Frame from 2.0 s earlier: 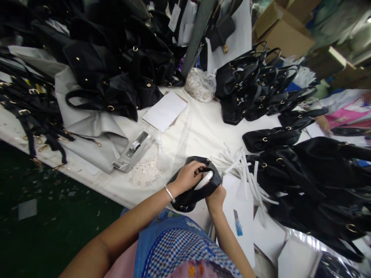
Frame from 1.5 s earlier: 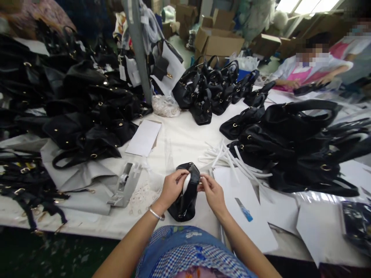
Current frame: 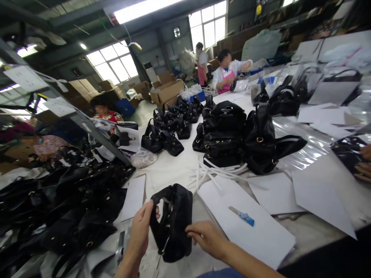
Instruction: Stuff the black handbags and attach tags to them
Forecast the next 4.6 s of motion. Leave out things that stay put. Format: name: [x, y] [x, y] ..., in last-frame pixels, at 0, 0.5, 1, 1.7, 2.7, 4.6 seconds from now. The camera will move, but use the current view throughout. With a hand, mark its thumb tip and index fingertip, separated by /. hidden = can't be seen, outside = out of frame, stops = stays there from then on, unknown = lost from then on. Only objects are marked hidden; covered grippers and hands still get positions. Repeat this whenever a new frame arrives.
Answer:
black handbag with gold rings: [173, 222] [168, 169] [187, 154] [188, 158] [203, 140] [202, 141]
left hand: [155, 201]/[160, 206] [164, 147]/[165, 155] [191, 139]/[190, 145] [183, 161]/[175, 154] [202, 146]/[196, 139] unknown
right hand: [190, 233]/[184, 235] [206, 205]/[202, 207] [206, 172]/[203, 174] [226, 167]/[227, 168] [228, 149]/[229, 152] [171, 125]/[173, 123]

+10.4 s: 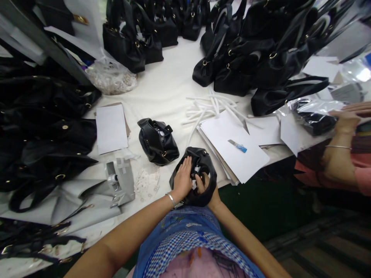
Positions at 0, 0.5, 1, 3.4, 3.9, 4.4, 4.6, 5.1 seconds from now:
black handbag with wide handle: [196, 178] [196, 179] [195, 176] [197, 167] stops
small white tag with string: hidden hidden hidden hidden [150, 205] [163, 219] [172, 227] [188, 207]
left hand: [189, 176]/[192, 157] [195, 182]/[189, 157] [193, 180]/[193, 157] unknown

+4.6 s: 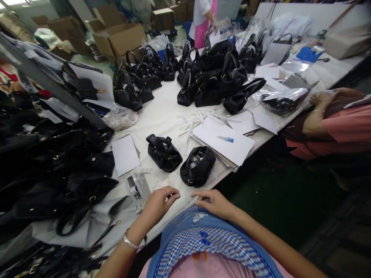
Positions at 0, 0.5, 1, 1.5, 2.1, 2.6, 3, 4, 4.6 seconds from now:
small white tag with string: [187, 200] [197, 189] [192, 187] [192, 189] [192, 197] [191, 198] [186, 193] [197, 196] [196, 191]
left hand: [179, 196]/[180, 197] [187, 185]/[188, 180] [189, 185]/[189, 183] [185, 187]/[186, 187] [188, 183]/[189, 182] [188, 185]/[191, 180] [184, 184]/[185, 178] [189, 186]/[192, 189] [188, 186]/[192, 185]
right hand: [196, 202]/[191, 198] [201, 190]/[199, 192] [195, 186]/[194, 188] [196, 190]/[194, 189] [200, 199]/[201, 197] [196, 191]/[192, 180] [191, 190]/[188, 190] [194, 185]/[194, 180] [196, 185]/[196, 185]

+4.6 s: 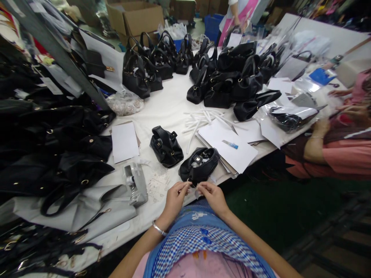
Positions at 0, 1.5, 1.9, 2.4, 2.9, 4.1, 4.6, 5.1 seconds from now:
black handbag with wide handle: [199, 164] [199, 164] [199, 164] [199, 164] [199, 164] [195, 171] stops
small white tag with string: [197, 192] [194, 191] [196, 193] [194, 193] [206, 187] hidden hidden [200, 173]
left hand: [191, 186]/[194, 185] [194, 192]/[202, 193] [196, 194]/[204, 192] [195, 191]/[196, 193] [190, 183]/[187, 177] [203, 176]/[202, 172] [200, 173]/[196, 173] [201, 172]/[198, 171]
right hand: [199, 186]/[197, 186] [197, 190]/[194, 191] [198, 189]/[195, 191] [198, 188]/[196, 181] [211, 187]/[210, 186] [200, 164]/[199, 167] [203, 176]/[199, 165] [207, 172]/[203, 166]

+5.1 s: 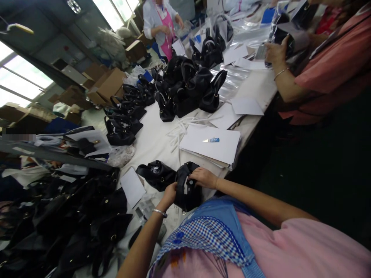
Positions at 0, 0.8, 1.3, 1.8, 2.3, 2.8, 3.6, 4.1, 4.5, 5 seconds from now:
small white tag with string: [187, 188] [182, 188] [184, 191] [184, 194] [183, 195] [183, 197] [183, 197] [181, 198] stops
right hand: [194, 183]/[188, 180] [193, 190]/[194, 191] [195, 190]/[185, 187] [194, 190]/[184, 189] [190, 191]/[183, 190] [189, 185]/[186, 185] [194, 187]/[188, 188] [187, 188]/[186, 189] [184, 189]/[185, 191] [183, 189]/[185, 191]

